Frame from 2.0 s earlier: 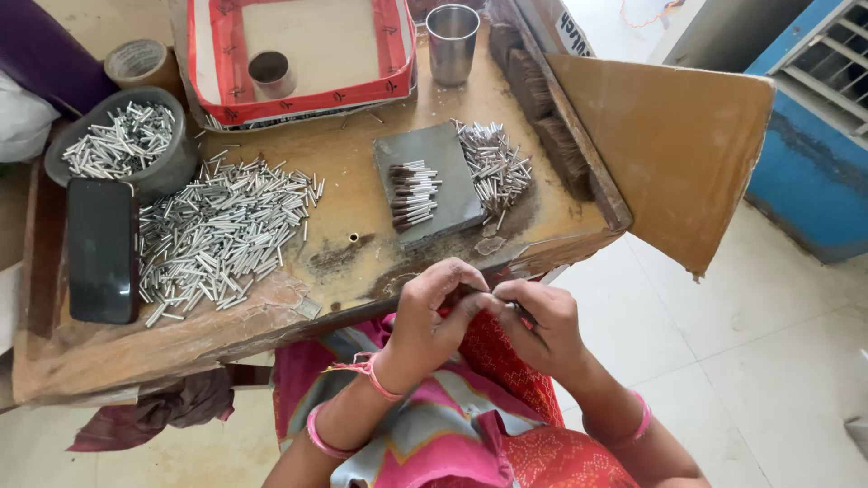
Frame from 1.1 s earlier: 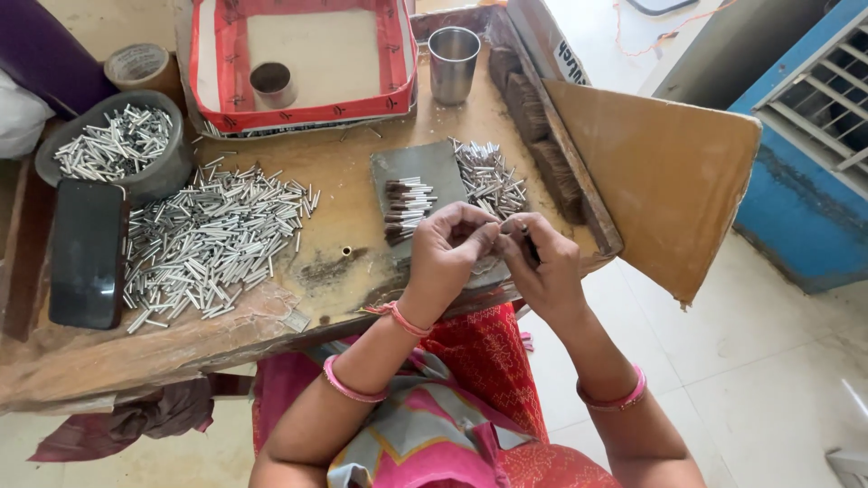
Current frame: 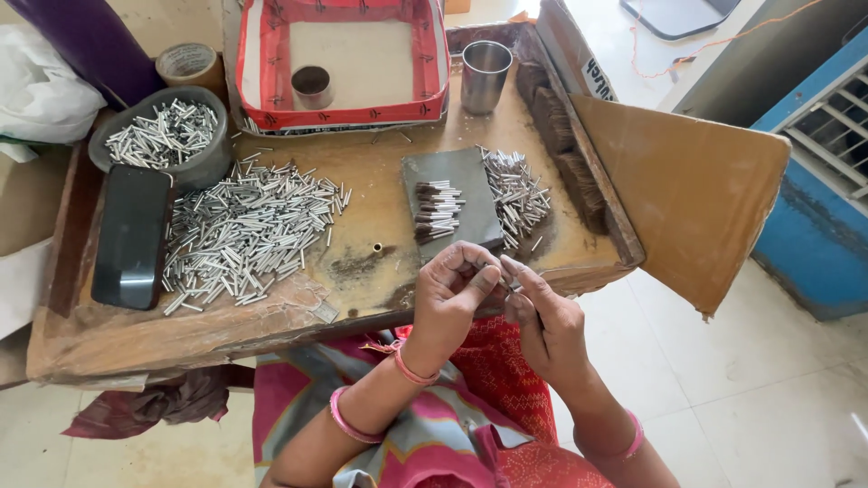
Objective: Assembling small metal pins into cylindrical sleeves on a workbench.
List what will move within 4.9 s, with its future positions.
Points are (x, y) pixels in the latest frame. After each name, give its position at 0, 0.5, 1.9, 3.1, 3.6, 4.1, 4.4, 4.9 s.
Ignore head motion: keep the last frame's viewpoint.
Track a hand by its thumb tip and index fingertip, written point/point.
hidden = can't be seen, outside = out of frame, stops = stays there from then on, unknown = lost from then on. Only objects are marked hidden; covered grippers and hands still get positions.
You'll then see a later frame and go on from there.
thin dark metal-tipped hand tool: hidden (524, 323) (510, 341) (499, 351) (467, 373) (476, 367) (482, 364) (492, 358)
small silver sleeve with bristles: (503, 278) (495, 290) (487, 320) hidden hidden hidden hidden hidden
left hand: (495, 270)/(494, 268) (489, 290)/(487, 284) (477, 322)/(484, 314) (502, 316)/(502, 310) (499, 321)/(496, 315) (495, 326)/(494, 317) (492, 325)/(493, 315) (478, 304)/(477, 296)
right hand: (522, 294)/(512, 258) (505, 301)/(500, 267) (486, 327)/(484, 316) (479, 345)/(481, 337) (455, 376)/(447, 351) (446, 380)/(447, 336) (452, 358)/(453, 348) (462, 354)/(459, 340)

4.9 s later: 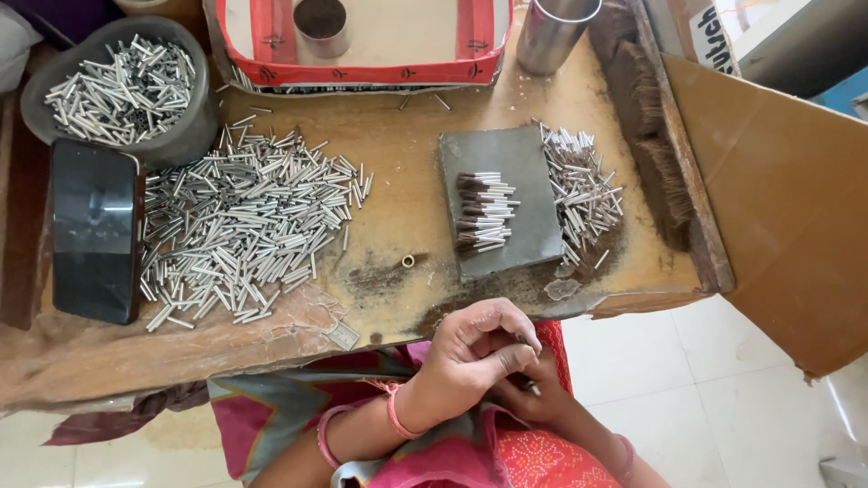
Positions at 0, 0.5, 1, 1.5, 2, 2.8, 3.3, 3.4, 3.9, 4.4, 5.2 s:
thin dark metal-tipped hand tool: (523, 384) (576, 390) (579, 385) (580, 388) (590, 409) (621, 308) (606, 343) (598, 345) (523, 367) (508, 390) (502, 391)
small silver sleeve with bristles: hidden (543, 360) (542, 360) (550, 367) (558, 385) hidden hidden hidden hidden hidden hidden
small silver sleeve with bristles: hidden hidden hidden hidden hidden (586, 298) (576, 331) (574, 339) (509, 353) (494, 378) (472, 367)
left hand: (529, 357)/(528, 348) (541, 370)/(540, 363) (540, 353)/(535, 351) (546, 373)/(535, 366) (554, 399)/(552, 390) (540, 308)/(546, 305) (565, 381)/(569, 362) (547, 373)/(567, 350) (501, 352)/(500, 353) (489, 377)/(487, 376) (457, 356)/(459, 356)
right hand: (489, 376)/(486, 359) (538, 363)/(541, 355) (543, 362)/(549, 359) (551, 373)/(550, 365) (556, 386)/(559, 381) (596, 304)/(602, 291) (575, 344)/(564, 331) (580, 348)/(561, 321) (540, 381)/(523, 352) (511, 395)/(502, 356) (483, 382)/(478, 361)

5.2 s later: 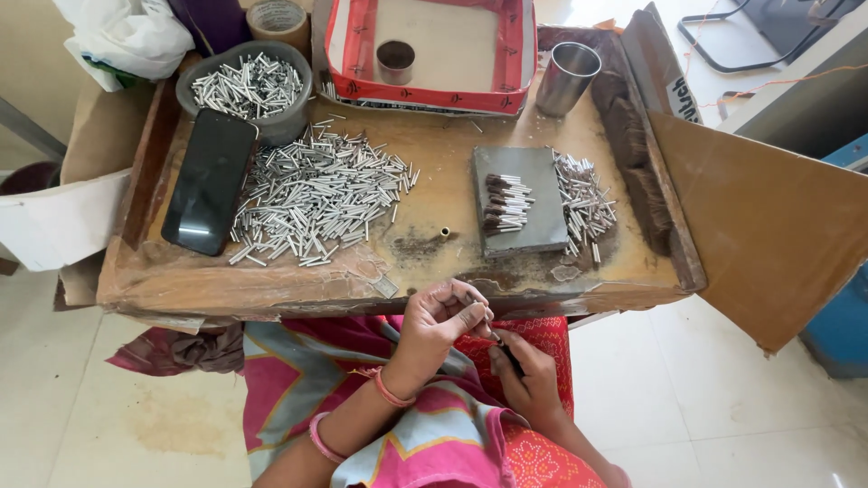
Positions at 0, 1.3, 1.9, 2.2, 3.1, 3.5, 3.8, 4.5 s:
thin dark metal-tipped hand tool: (511, 359) (497, 354) (493, 367) (506, 361) (554, 338) (559, 338) (598, 301) (629, 237)
small silver sleeve with bristles: (488, 327) (489, 302) hidden hidden (529, 312) (533, 312) (553, 305) hidden
left hand: (479, 306)/(481, 306) (497, 307)/(493, 305) (496, 311)/(490, 302) (496, 316)/(492, 306) (524, 309)/(525, 299) (531, 304)/(529, 302) (540, 305)/(542, 296) (571, 226)/(577, 209)
right hand: (495, 351)/(492, 332) (484, 352)/(478, 343) (478, 370)/(476, 354) (479, 378)/(477, 361) (531, 328)/(535, 321) (536, 325)/(542, 320) (573, 303)/(566, 310) (600, 239)/(611, 231)

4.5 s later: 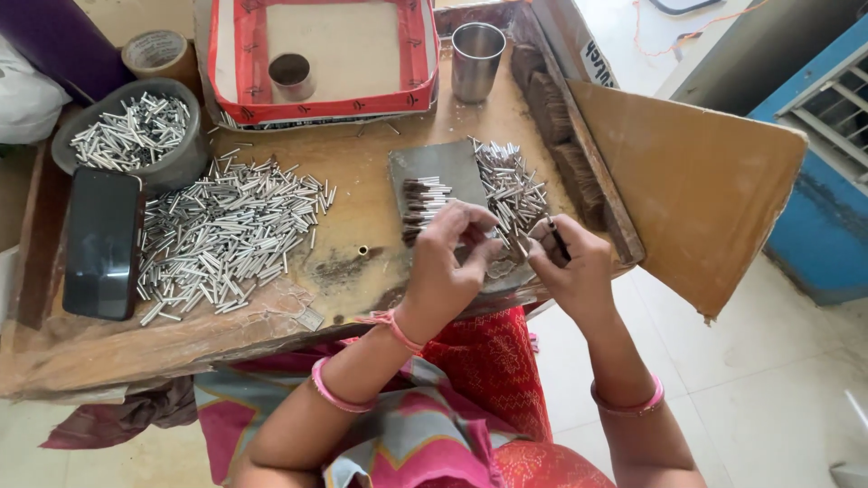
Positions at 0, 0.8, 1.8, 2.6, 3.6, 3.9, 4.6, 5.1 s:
thin dark metal-tipped hand tool: (557, 240) (514, 272) (534, 331) (539, 347) (546, 250) (543, 249) (544, 270) (550, 292)
small silver sleeve with bristles: (522, 248) (500, 260) (506, 308) (507, 318) hidden hidden hidden hidden
small silver sleeve with bristles: hidden hidden hidden hidden hidden hidden (528, 258) (520, 279)
left hand: (490, 242)/(491, 225) (488, 249)/(489, 247) (497, 300)/(494, 299) (503, 326)/(483, 320) (426, 252)/(422, 241) (428, 245)/(422, 231) (421, 243)/(417, 231) (424, 250)/(422, 244)
right hand: (530, 246)/(539, 236) (519, 273)/(507, 244) (509, 315)/(516, 313) (510, 330)/(515, 323) (527, 251)/(547, 236) (519, 249)/(542, 240) (531, 262)/(542, 263) (525, 283)/(532, 282)

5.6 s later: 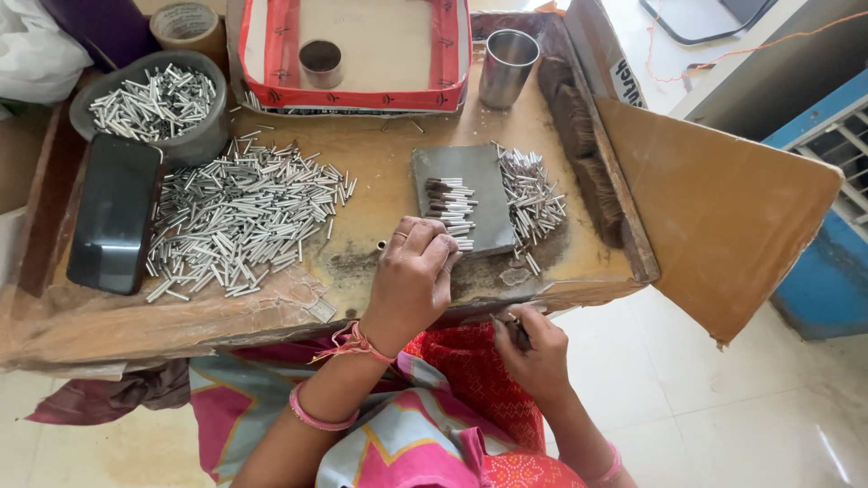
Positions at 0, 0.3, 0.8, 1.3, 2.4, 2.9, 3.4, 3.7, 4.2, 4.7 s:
thin dark metal-tipped hand tool: (521, 333) (502, 339) (482, 347) (469, 358) (482, 369) (528, 362) (532, 355) (535, 348) (529, 348) (525, 349)
small silver sleeve with bristles: (495, 319) (486, 325) (467, 334) (455, 347) hidden hidden hidden hidden hidden hidden
right hand: (499, 323)/(508, 316) (483, 332)/(490, 320) (468, 339)/(472, 329) (457, 353)/(459, 341) (461, 366)/(463, 364) (510, 358)/(501, 362) (517, 349)/(508, 357) (518, 346)/(510, 356) (513, 346)/(505, 358) (511, 348)/(502, 362)

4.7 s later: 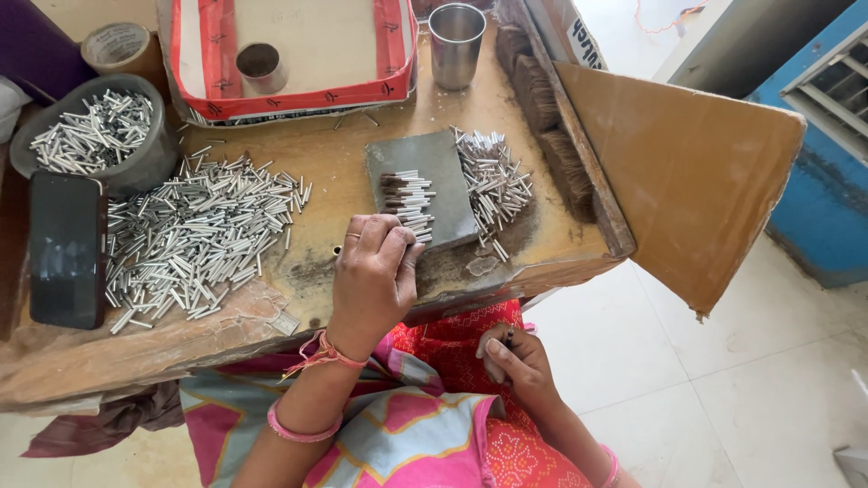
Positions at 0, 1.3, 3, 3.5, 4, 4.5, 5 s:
thin dark metal-tipped hand tool: (507, 340) (488, 358) (488, 360) (510, 339) (528, 331) (527, 259) (488, 268)
small silver sleeve with bristles: hidden hidden hidden hidden hidden (503, 256) (475, 259)
left hand: (418, 249)/(411, 241) (418, 247)/(413, 239) (417, 245)/(413, 237) (416, 247)/(409, 232) (406, 250)/(402, 241) (467, 295)/(469, 283) (465, 250)/(465, 251)
right hand: (493, 341)/(485, 355) (467, 360)/(466, 367) (469, 361)/(466, 367) (493, 337)/(486, 346) (505, 315)/(504, 314) (509, 256)/(520, 244) (500, 280)/(485, 256)

